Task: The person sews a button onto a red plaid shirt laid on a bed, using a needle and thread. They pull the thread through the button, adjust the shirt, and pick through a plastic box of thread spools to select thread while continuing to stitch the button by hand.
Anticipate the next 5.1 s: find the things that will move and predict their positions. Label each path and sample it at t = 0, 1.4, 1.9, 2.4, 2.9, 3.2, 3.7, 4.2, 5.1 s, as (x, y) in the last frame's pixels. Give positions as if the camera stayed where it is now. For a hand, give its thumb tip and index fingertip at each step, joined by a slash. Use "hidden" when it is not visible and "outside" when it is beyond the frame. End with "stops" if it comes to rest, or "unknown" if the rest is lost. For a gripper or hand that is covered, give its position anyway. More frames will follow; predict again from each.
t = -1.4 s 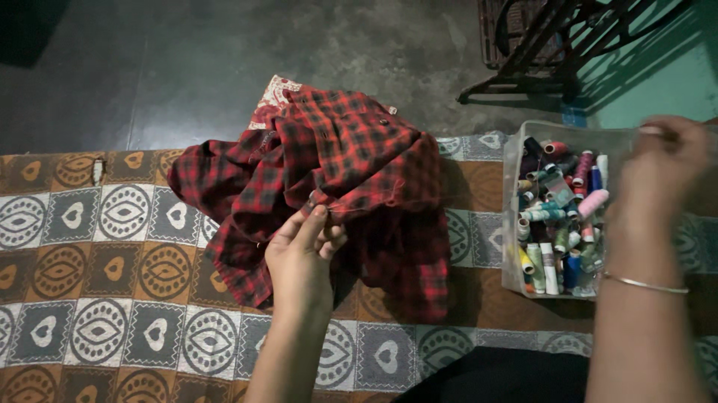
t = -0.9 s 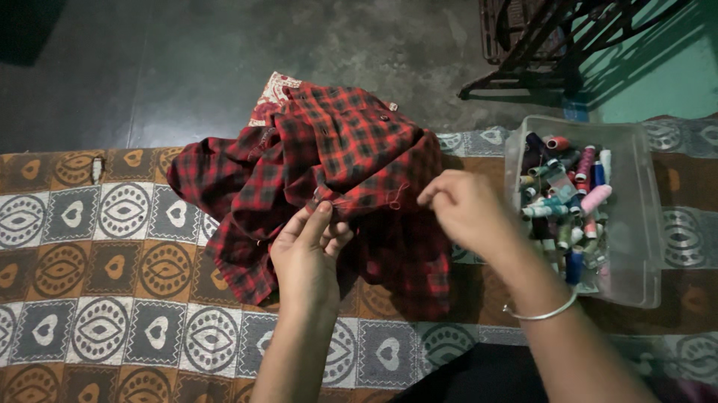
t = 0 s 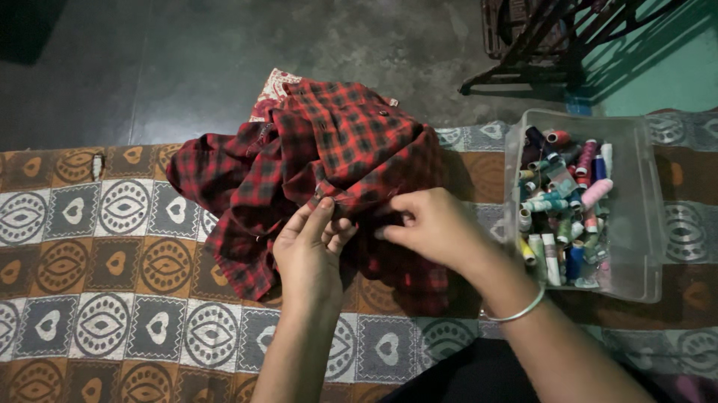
needle with red thread: (379, 213) (436, 175) (399, 191) (391, 193) (418, 174) (435, 174) (432, 172) (480, 144) (398, 227)
left hand: (323, 201)/(325, 203) (330, 199)/(331, 199) (336, 200)/(335, 198) (337, 199)/(338, 201) (339, 200)/(340, 201) (340, 198)/(341, 198) (347, 202)/(347, 201) (328, 204)/(332, 206) (400, 235)/(400, 234)
right hand: (384, 233)/(404, 224) (539, 132)/(547, 142) (420, 185)/(433, 168) (406, 194)/(408, 184) (446, 157)/(448, 170) (489, 124)/(482, 147) (454, 150)/(461, 156) (503, 138)/(492, 137) (407, 231)/(396, 218)

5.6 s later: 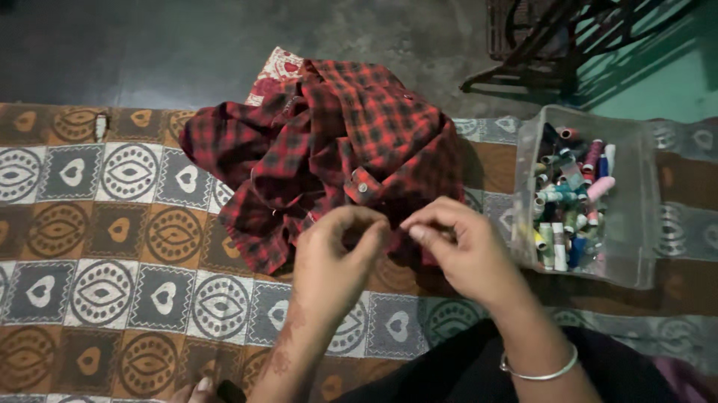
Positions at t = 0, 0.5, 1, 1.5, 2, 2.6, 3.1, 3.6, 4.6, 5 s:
red plaid shirt: (334, 166) (334, 166) (345, 175) (363, 185) (420, 193) (415, 201) (410, 200) (416, 197) (417, 208) (417, 208)
needle with red thread: (397, 228) (464, 180) (490, 167) (541, 145) (532, 142) (549, 142) (460, 176) (515, 128) (567, 168) (624, 199)
left hand: (380, 226)/(381, 222) (332, 190)/(358, 115) (318, 177)/(322, 168) (336, 170)/(318, 172) (454, 225)/(407, 214) (438, 213)/(425, 146) (463, 259)/(421, 187) (456, 225)/(428, 210) (551, 218)/(546, 205) (567, 304)/(563, 306)
right hand: (413, 231)/(406, 228) (479, 172)/(471, 172) (510, 159)/(502, 158) (568, 133)/(562, 130) (545, 139)/(539, 137) (558, 141)/(555, 139) (474, 176)/(464, 174) (546, 140)/(538, 135) (616, 144)/(613, 132) (672, 137)/(677, 126)

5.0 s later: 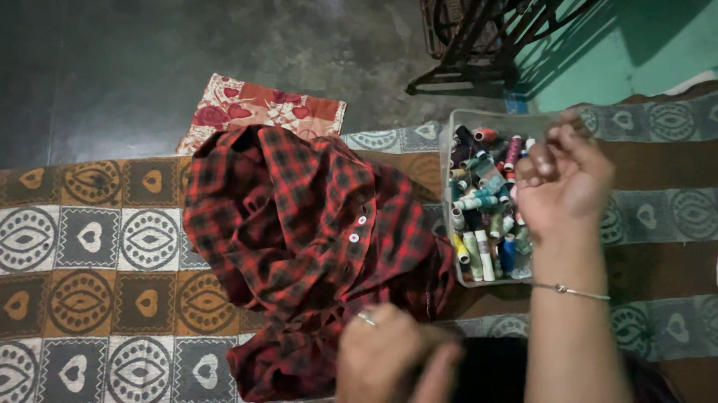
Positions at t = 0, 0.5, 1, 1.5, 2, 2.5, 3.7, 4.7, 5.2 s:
red plaid shirt: (314, 246) (314, 246) (314, 246) (314, 246) (323, 255) stops
needle with red thread: (516, 207) (455, 144) (434, 151) (368, 197) (376, 208) (368, 203) (367, 207) (368, 213) (366, 215)
left hand: (453, 341)/(448, 344) (364, 238)/(354, 229) (408, 246)/(405, 236) (381, 239)/(374, 214) (387, 160)/(404, 159) (358, 205)/(337, 206) (346, 221)/(352, 220) (345, 220)/(351, 230) (343, 218)/(348, 221)
right hand: (567, 130)/(571, 118) (468, 149)/(465, 140) (442, 156)/(438, 150) (374, 200)/(368, 196) (389, 210)/(378, 205) (378, 206)/(368, 202) (380, 215)/(367, 209) (380, 222)/(367, 217) (378, 224)/(363, 218)

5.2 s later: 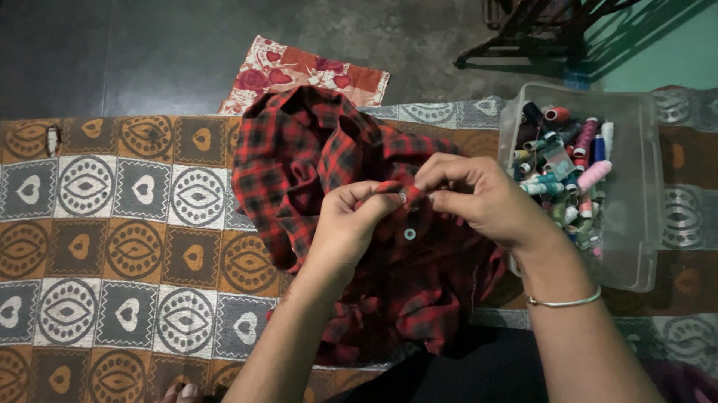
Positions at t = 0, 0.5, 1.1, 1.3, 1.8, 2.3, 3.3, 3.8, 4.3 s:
red plaid shirt: (370, 233) (373, 232) (371, 232) (371, 232) (366, 215) (365, 214) (375, 232) stops
needle with red thread: (421, 194) (424, 192) (423, 192) (418, 183) (441, 164) (420, 205) (426, 198) stops
left hand: (397, 195)/(401, 199) (400, 196)/(404, 197) (397, 195)/(403, 199) (398, 193)/(403, 194) (404, 235)/(414, 221) (404, 231)/(412, 221) (402, 202)/(390, 194) stops
right hand: (432, 204)/(417, 197) (435, 204)/(417, 199) (433, 203)/(416, 196) (438, 190)/(424, 183) (454, 169)/(443, 161) (434, 206)/(418, 201) (439, 206)/(421, 202) (437, 205)/(421, 199) (429, 199)/(420, 189)

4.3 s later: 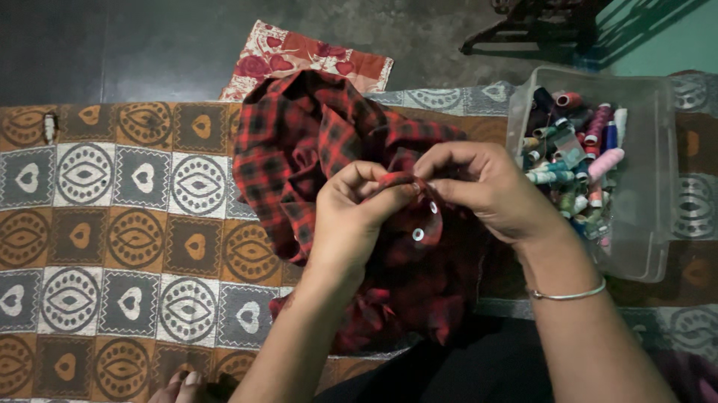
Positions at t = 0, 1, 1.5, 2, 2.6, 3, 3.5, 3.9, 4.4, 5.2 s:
red plaid shirt: (378, 222) (384, 223) (360, 215) (341, 216) (354, 220) (359, 220) (359, 221) (369, 223) (371, 223) (356, 224)
needle with red thread: (424, 182) (418, 179) (396, 171) (372, 162) (446, 171) (407, 184) (427, 159) (387, 178) (419, 165) (419, 176)
left hand: (408, 188)/(392, 181) (406, 184)/(409, 182) (354, 165)/(338, 157) (291, 183)/(277, 179) (375, 176)/(384, 187) (385, 185)/(388, 199) (377, 168)/(377, 189) (382, 171)/(387, 191) (381, 175)/(391, 187) (378, 191)/(385, 194)
right hand: (430, 187)/(421, 178) (421, 187)/(415, 164) (396, 258)/(418, 164) (419, 153)/(419, 110) (457, 138)/(467, 126) (414, 189)/(412, 165) (460, 148)/(458, 133) (394, 184)/(402, 176) (464, 127)/(458, 133) (438, 175)/(424, 165)

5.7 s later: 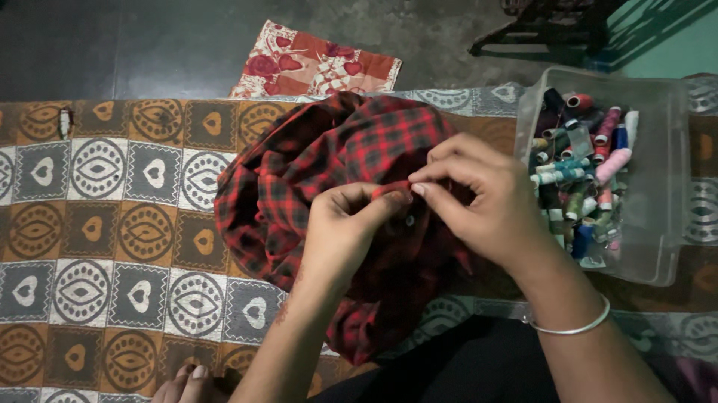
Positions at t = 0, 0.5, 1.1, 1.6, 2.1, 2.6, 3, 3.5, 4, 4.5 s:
needle with red thread: (412, 184) (442, 186) (447, 160) (420, 175) (448, 158) (419, 180) (454, 154) (440, 162) (421, 177) (413, 179)
left hand: (399, 195)/(402, 203) (394, 189)/(398, 198) (398, 190)/(402, 193) (393, 186)/(399, 193) (393, 186)/(397, 197) (396, 187)/(402, 192) (388, 184)/(395, 193) stops
right hand: (422, 187)/(420, 174) (455, 159)/(458, 142) (499, 129)/(502, 131) (437, 180)/(434, 165) (529, 103)/(534, 101) (432, 172)/(430, 168) (536, 107)/(537, 107) (458, 162)/(447, 142) (432, 176)/(428, 162) (430, 167)/(416, 160)

